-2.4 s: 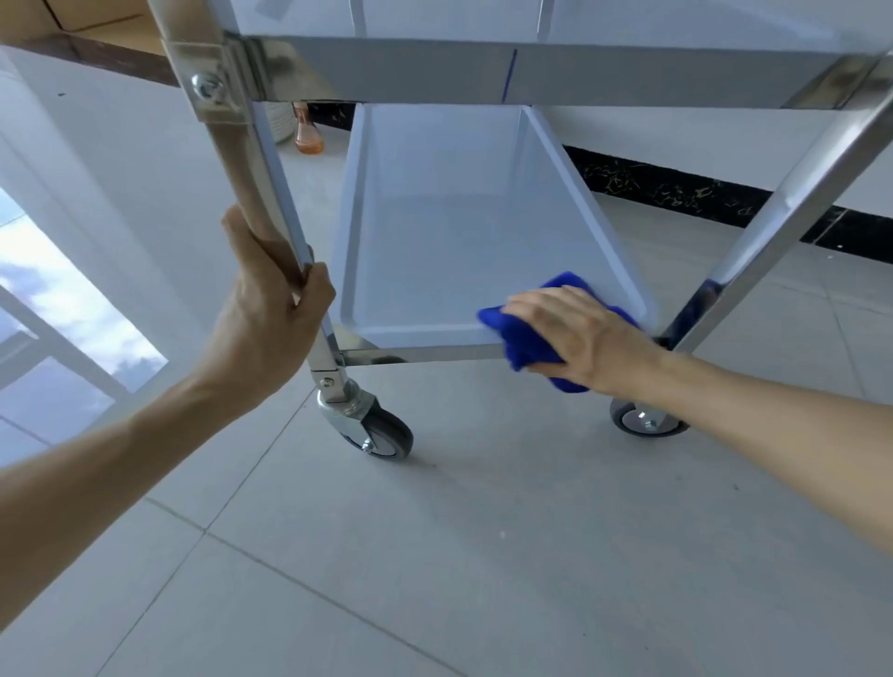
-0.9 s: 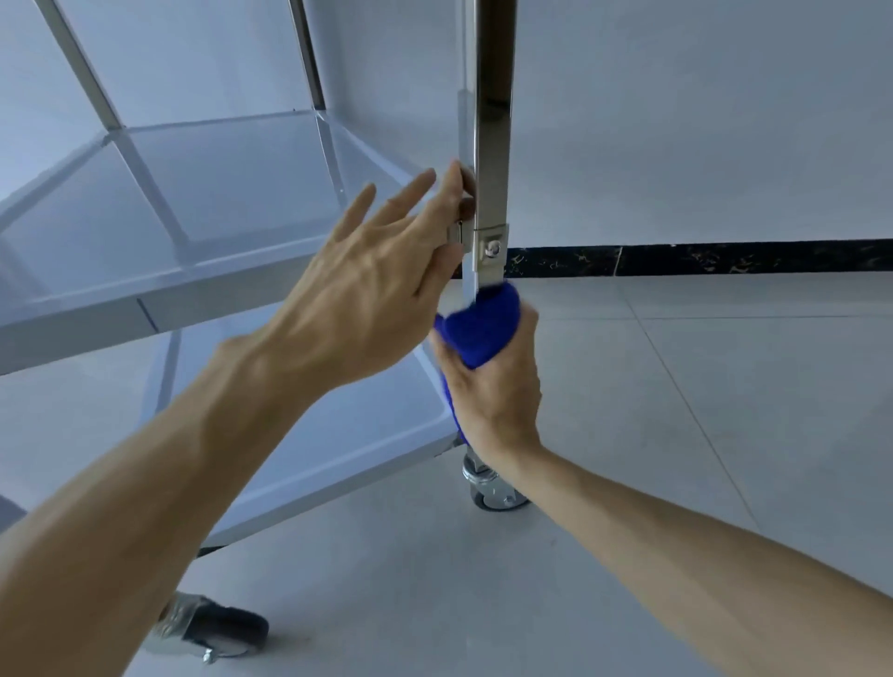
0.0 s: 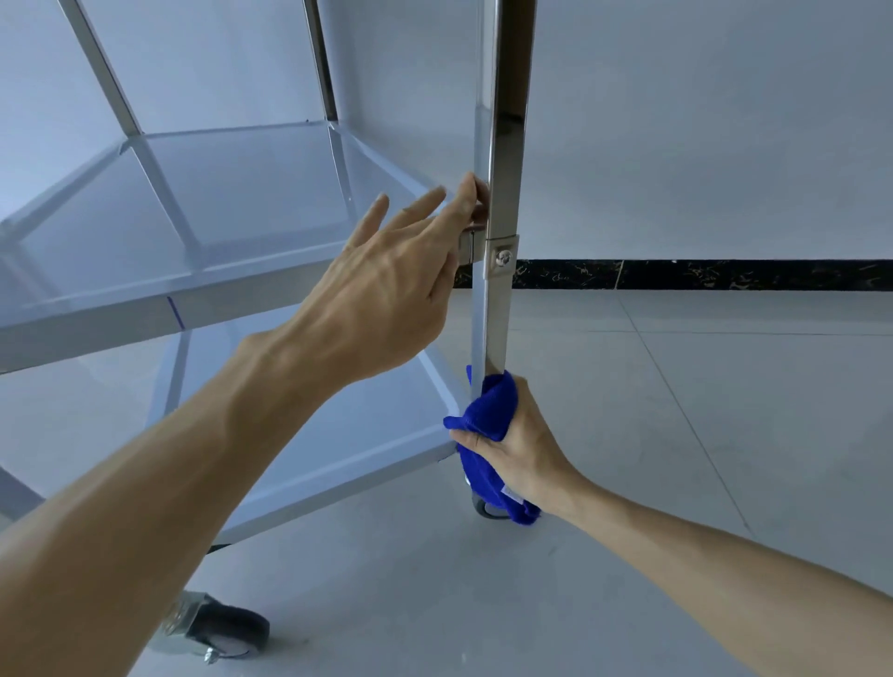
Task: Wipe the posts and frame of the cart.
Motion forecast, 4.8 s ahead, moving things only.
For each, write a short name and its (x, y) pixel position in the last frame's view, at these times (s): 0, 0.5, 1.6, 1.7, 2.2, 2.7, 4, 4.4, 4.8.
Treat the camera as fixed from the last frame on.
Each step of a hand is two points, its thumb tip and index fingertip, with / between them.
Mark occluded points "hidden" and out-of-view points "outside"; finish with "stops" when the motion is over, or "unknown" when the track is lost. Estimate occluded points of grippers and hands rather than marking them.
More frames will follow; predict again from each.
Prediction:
blue cleaning cloth: (490, 440) (476, 208) (491, 3) (488, 30) (425, 231) (383, 265) (69, 282) (79, 291) (143, 302)
three-tier steel cart: (244, 248) (244, 248) (244, 248) (244, 248) (197, 220) (118, 237) outside (14, 243) (101, 232)
left hand: (439, 244)/(467, 173) (379, 208)/(387, 231) (373, 211)/(389, 236) (367, 208)/(383, 235) (214, 218)/(249, 228) outside/(97, 7) unknown
right hand: (454, 433)/(477, 394) (426, 160)/(500, 99) outside outside (389, 186)/(405, 164) (337, 205)/(370, 200) outside/(43, 225) outside/(47, 236) (61, 234)/(106, 235)

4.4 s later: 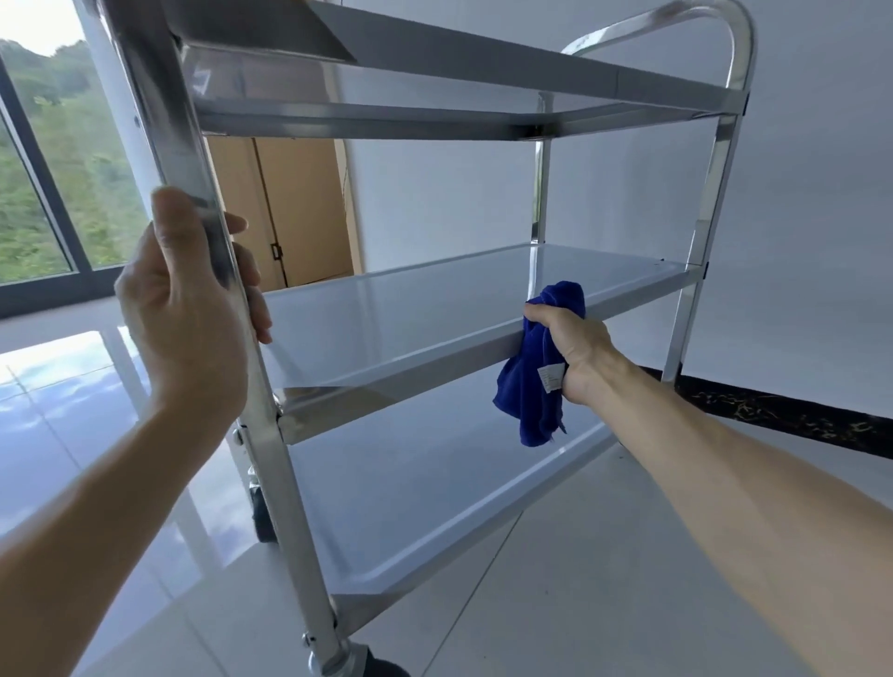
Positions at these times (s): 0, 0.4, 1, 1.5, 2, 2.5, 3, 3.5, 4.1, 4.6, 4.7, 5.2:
blue cleaning cloth: (540, 363) (599, 386) (758, 429) outside outside outside outside outside (847, 2) outside outside (855, 18)
three-tier steel cart: (467, 314) (560, 309) (774, 295) outside outside stops
left hand: (150, 187)/(245, 232) (196, 183)/(287, 224) (356, 181)/(405, 219) (507, 166)/(536, 214) (586, 154)/(614, 184) (613, 8)/(653, 34) (592, 34)/(641, 34) (587, 28)/(638, 67) (604, 44)/(679, 45) outside outside outside
right hand: (516, 311)/(532, 320) (569, 325)/(586, 329) (711, 345)/(729, 355) outside outside outside outside outside (716, 40)/outside (777, 17)/outside (779, 18)/outside (727, 65)/outside

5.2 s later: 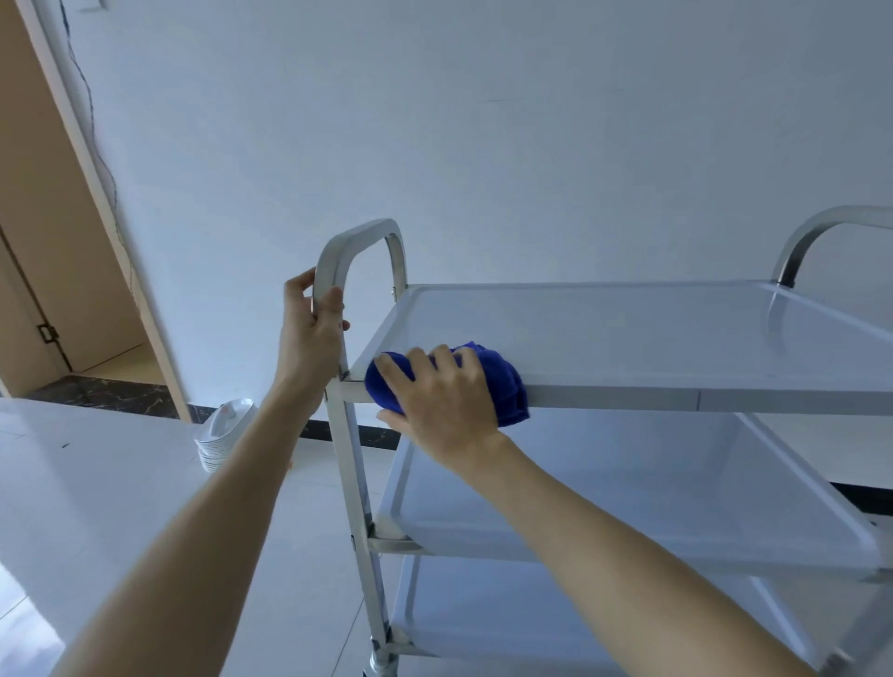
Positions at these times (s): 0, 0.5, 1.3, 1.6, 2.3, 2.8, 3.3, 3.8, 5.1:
blue cleaning cloth: (449, 385) (466, 388) (640, 389) (594, 389) (697, 399) (677, 393) (760, 400) (722, 401) outside
left hand: (330, 288)/(321, 274) (336, 288)/(327, 274) (509, 338)/(511, 313) (474, 347)/(484, 337) (431, 349)/(445, 337) (423, 348)/(441, 340) (615, 347)/(612, 333) (524, 349)/(530, 327) (656, 356)/(652, 332)
right hand: (386, 411)/(400, 361) (402, 412)/(412, 364) (564, 403)/(575, 357) (525, 399)/(534, 359) (606, 407)/(627, 366) (609, 405)/(608, 361) (680, 403)/(687, 366) (659, 406)/(651, 369) outside

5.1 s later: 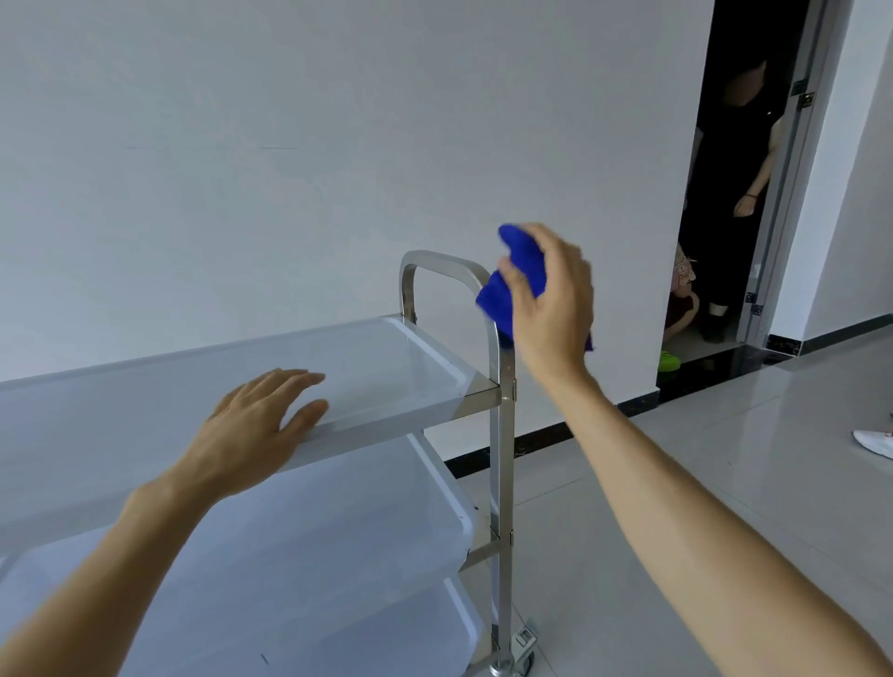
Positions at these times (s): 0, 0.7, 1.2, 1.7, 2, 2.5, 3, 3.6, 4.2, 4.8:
blue cleaning cloth: (527, 290) (475, 296) (488, 351) (492, 480) (491, 413) (488, 518) (458, 489) (434, 540) (388, 560) (323, 589)
left hand: (318, 401)/(325, 375) (324, 407)/(347, 390) (324, 404)/(344, 389) (324, 401)/(343, 387) (328, 398)/(346, 384) (323, 391)/(340, 380) (316, 405)/(326, 381) (200, 636)/(206, 629) (183, 624)/(191, 625) (178, 632)/(191, 616)
right hand: (512, 257)/(523, 230) (457, 282)/(446, 264) (474, 352)/(492, 310) (466, 477)/(501, 442) (469, 399)/(501, 379) (464, 499)/(489, 481) (423, 494)/(433, 477) (403, 525)/(401, 534) (350, 595)/(355, 549) (265, 625)/(286, 578)

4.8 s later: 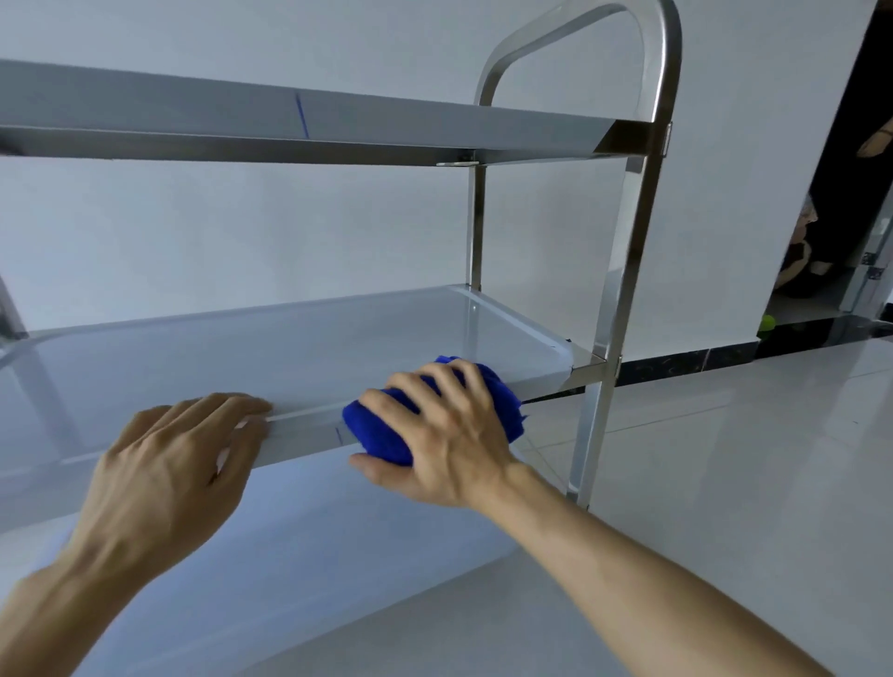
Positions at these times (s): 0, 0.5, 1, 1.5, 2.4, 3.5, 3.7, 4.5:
blue cleaning cloth: (433, 412) (471, 403) (509, 419) (434, 422) (328, 440) (174, 427) (58, 456) (187, 450)
left hand: (243, 413)/(258, 411) (18, 445)/(35, 478) (113, 464)/(143, 470) (115, 466)/(150, 464) (282, 447)/(285, 414) (206, 473)/(209, 391) (102, 502)/(84, 408) (79, 415)/(112, 379)
right hand: (356, 439)/(381, 395) (394, 415)/(424, 388) (435, 405)/(459, 389) (356, 439)/(376, 405) (329, 324)/(297, 337) (394, 404)/(405, 385) (392, 406)/(404, 387) (193, 416)/(218, 386)

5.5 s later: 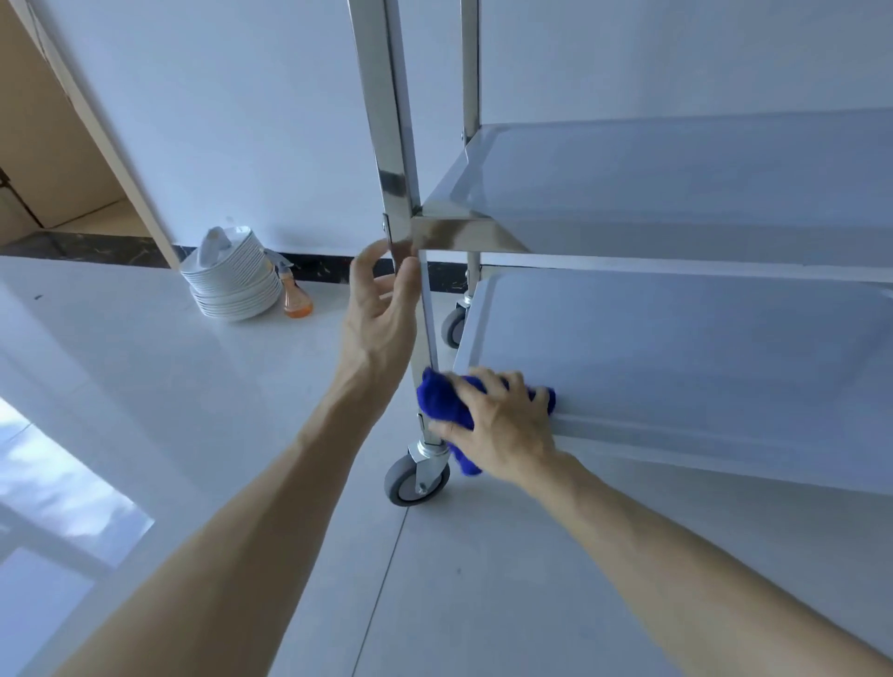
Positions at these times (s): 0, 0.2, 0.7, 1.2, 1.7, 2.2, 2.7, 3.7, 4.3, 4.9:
blue cleaning cloth: (474, 412) (479, 414) (571, 430) (534, 421) (605, 426) (644, 436) (725, 461) (797, 472) (876, 484) (806, 479)
left hand: (411, 259)/(398, 245) (439, 278)/(412, 270) (426, 303)/(416, 282) (426, 299)/(411, 280) (430, 300)/(419, 283) (433, 293)/(411, 278) (455, 481)/(430, 502) (585, 483)/(611, 417) (567, 488)/(607, 423) (697, 489)/(710, 434)
right hand: (433, 419)/(445, 372) (436, 445)/(452, 381) (573, 452)/(551, 399) (545, 434)/(507, 392) (601, 465)/(582, 404) (663, 477)/(621, 411) (732, 508)/(698, 436) (773, 507)/(757, 428) (888, 542)/(836, 445) (823, 507)/(774, 430)

